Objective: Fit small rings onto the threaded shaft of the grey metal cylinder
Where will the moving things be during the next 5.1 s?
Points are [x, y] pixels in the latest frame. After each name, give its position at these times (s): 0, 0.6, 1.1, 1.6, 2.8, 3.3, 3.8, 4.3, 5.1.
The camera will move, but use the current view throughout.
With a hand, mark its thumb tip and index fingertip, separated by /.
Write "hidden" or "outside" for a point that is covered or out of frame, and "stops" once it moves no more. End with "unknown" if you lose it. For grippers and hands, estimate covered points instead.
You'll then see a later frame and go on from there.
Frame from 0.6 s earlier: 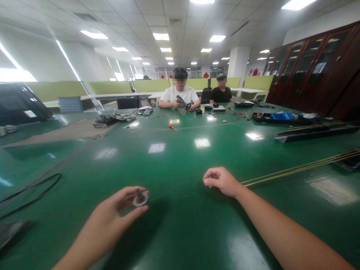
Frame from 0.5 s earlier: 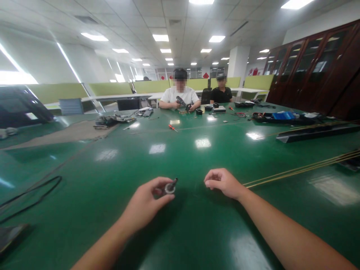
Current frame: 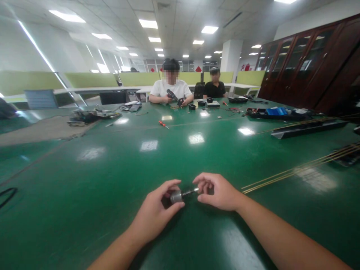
grey metal cylinder with threaded shaft: [179, 196] [185, 199] [185, 198] [187, 201] stops
left hand: [181, 203]/[181, 185] [185, 207]/[187, 196] [186, 206]/[188, 195] [188, 208]/[189, 197] stops
right hand: [199, 200]/[193, 186] [195, 206]/[190, 195] [194, 208]/[189, 197] [194, 206]/[191, 202] [195, 205]/[194, 204] [196, 206]/[195, 204] stops

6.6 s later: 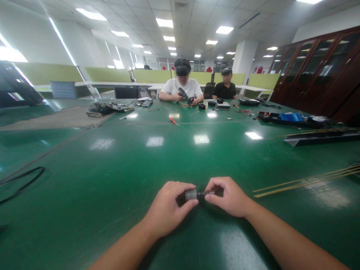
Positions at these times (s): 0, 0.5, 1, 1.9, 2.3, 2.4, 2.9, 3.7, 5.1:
left hand: [195, 201]/[196, 190] [195, 201]/[195, 189] [195, 200]/[195, 188] [193, 196]/[194, 186] stops
right hand: [206, 197]/[207, 197] [207, 196]/[209, 196] [207, 195]/[209, 195] [207, 194]/[210, 194] [207, 193]/[210, 194] [207, 193]/[210, 194] [208, 193]/[211, 193] [209, 192]/[213, 191] [211, 187]/[215, 187]

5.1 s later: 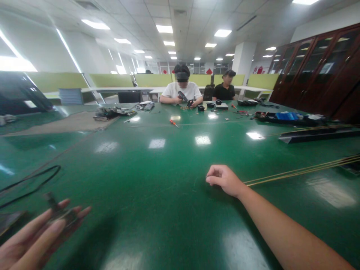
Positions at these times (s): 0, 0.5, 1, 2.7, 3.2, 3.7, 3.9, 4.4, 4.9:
grey metal cylinder with threaded shaft: hidden hidden hidden hidden hidden [130, 190] [187, 169] [193, 181] [194, 180]
right hand: [206, 180]/[210, 180] [205, 181]/[209, 181] [204, 187]/[203, 183] [203, 185]/[203, 182] [202, 186]/[203, 182] [203, 185]/[203, 182] [202, 186]/[200, 175] [202, 188]/[198, 175] [202, 187]/[198, 182]

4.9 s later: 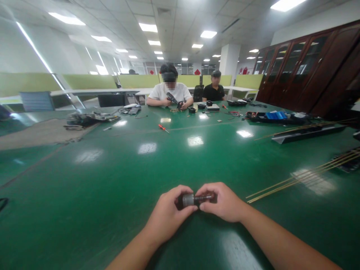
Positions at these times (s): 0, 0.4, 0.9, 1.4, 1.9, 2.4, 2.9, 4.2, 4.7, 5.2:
right hand: [201, 208]/[196, 202] [201, 205]/[196, 202] [202, 204]/[199, 203] [201, 206]/[201, 204] [201, 207]/[201, 204] [201, 208]/[202, 205] stops

